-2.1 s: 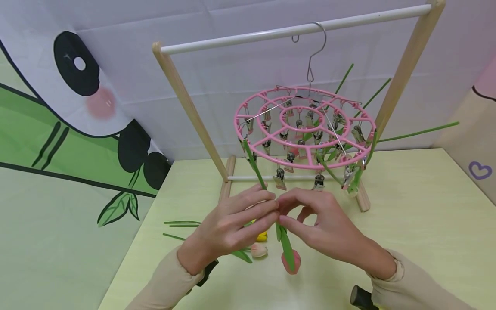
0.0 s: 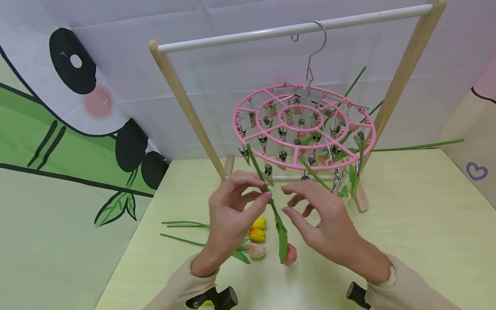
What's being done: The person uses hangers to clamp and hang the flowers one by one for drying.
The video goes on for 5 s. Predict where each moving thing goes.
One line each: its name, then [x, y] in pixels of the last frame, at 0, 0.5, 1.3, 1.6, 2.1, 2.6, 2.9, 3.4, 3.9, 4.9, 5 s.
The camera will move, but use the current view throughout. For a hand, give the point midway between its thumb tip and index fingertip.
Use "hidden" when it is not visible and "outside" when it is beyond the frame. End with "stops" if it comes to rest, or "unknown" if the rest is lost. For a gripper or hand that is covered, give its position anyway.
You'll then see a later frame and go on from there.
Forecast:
pink tulip: [277, 219] [273, 219] [273, 222] [274, 221] [276, 216] [282, 211] [285, 209] [299, 206] [301, 201] [339, 194] [354, 184]
left hand: [260, 191] [256, 189] [256, 190] [256, 190] [259, 186] [264, 182] [267, 181] [284, 178] [284, 182] [242, 216] [237, 218]
right hand: [276, 201] [301, 186] [300, 185] [302, 188] [307, 189] [314, 186] [316, 188] [313, 190] [310, 187] [342, 179] [347, 185]

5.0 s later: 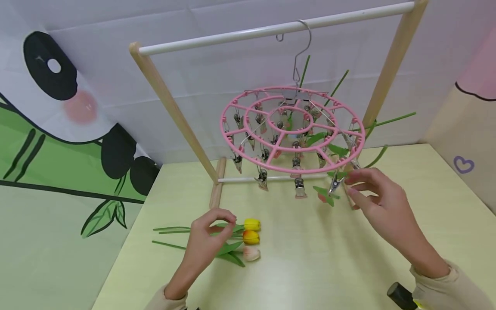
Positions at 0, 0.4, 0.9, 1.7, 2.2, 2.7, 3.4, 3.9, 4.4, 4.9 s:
pale pink tulip: [220, 251] [220, 251] [220, 251] [220, 251] [213, 251] [212, 251] [209, 252] [210, 248] [209, 244] [215, 236]
left hand: [228, 222] [214, 226] [207, 236] [191, 243] [184, 250] [182, 249] [178, 243] [177, 235] [183, 227] [193, 216]
right hand: [338, 184] [315, 204] [311, 197] [310, 187] [307, 188] [305, 185] stops

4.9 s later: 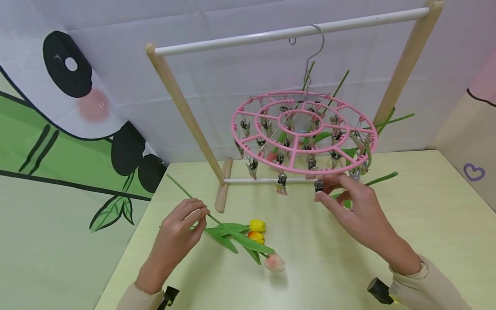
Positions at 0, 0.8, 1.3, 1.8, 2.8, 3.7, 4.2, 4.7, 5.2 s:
pale pink tulip: [229, 231] [247, 229] [252, 228] [265, 229] [278, 230] [293, 227] [299, 224] [300, 223] [295, 222]
left hand: [200, 214] [221, 209] [228, 208] [243, 207] [264, 210] [286, 213] [280, 212] [273, 199] [280, 200]
right hand: [310, 188] [313, 189] [313, 188] [316, 189] [319, 192] [284, 227] [289, 222] [290, 222] [285, 222]

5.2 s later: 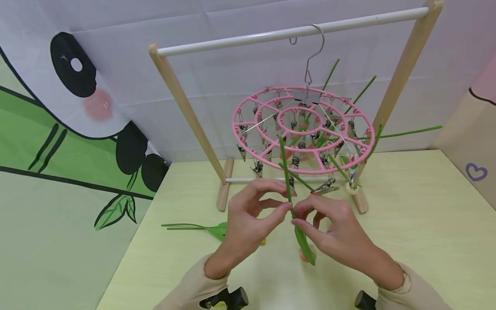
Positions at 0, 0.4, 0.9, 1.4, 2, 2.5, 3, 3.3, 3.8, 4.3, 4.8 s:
pale pink tulip: [295, 220] [289, 218] [275, 214] [280, 216] [288, 216] [287, 215] [287, 215] [290, 212] [297, 207] [296, 205] [301, 204]
left hand: [279, 198] [274, 196] [262, 191] [266, 192] [274, 191] [274, 191] [275, 193] [277, 189] [282, 184] [283, 181] [287, 179]
right hand: [285, 220] [281, 211] [289, 202] [307, 192] [308, 183] [312, 187] [316, 187] [320, 187] [325, 189] stops

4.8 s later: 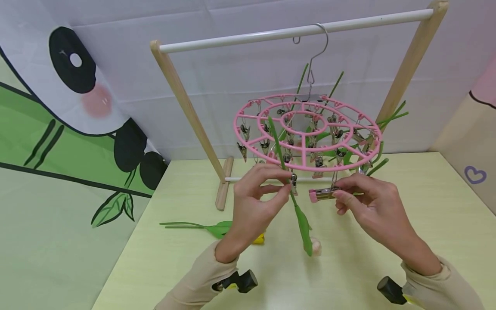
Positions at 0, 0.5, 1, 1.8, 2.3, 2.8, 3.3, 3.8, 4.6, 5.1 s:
pale pink tulip: [298, 208] [313, 204] [320, 204] [324, 218] [320, 208] [326, 203] [332, 200] [345, 197] [310, 193] [310, 193]
left hand: [284, 181] [296, 181] [302, 180] [306, 195] [301, 202] [279, 208] [266, 211] [239, 217] [201, 220] [188, 225]
right hand: [327, 192] [324, 192] [321, 194] [322, 193] [324, 194] [329, 196] [340, 194] [353, 189] [295, 219] [281, 210]

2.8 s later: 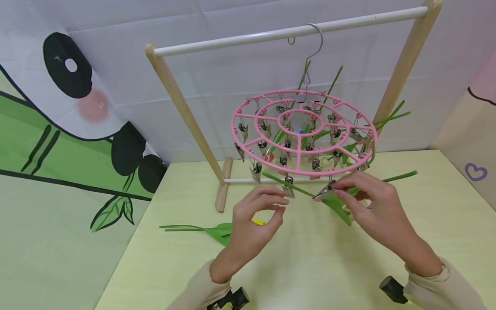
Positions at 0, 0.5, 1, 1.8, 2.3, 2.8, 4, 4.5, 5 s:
pale pink tulip: [324, 199] [332, 197] [344, 193] [356, 168] stops
orange-yellow tulip: [216, 233] [216, 233] [216, 233] [216, 233] [216, 233] [209, 232] [207, 231] [207, 230] [203, 230]
left hand: [279, 206] [266, 210] [239, 217] [201, 221] [189, 226] [188, 229] [189, 228] [189, 222] [189, 216]
right hand: [327, 193] [337, 190] [350, 186] [295, 216] [280, 208] [287, 207] [286, 181] [288, 185] [294, 184]

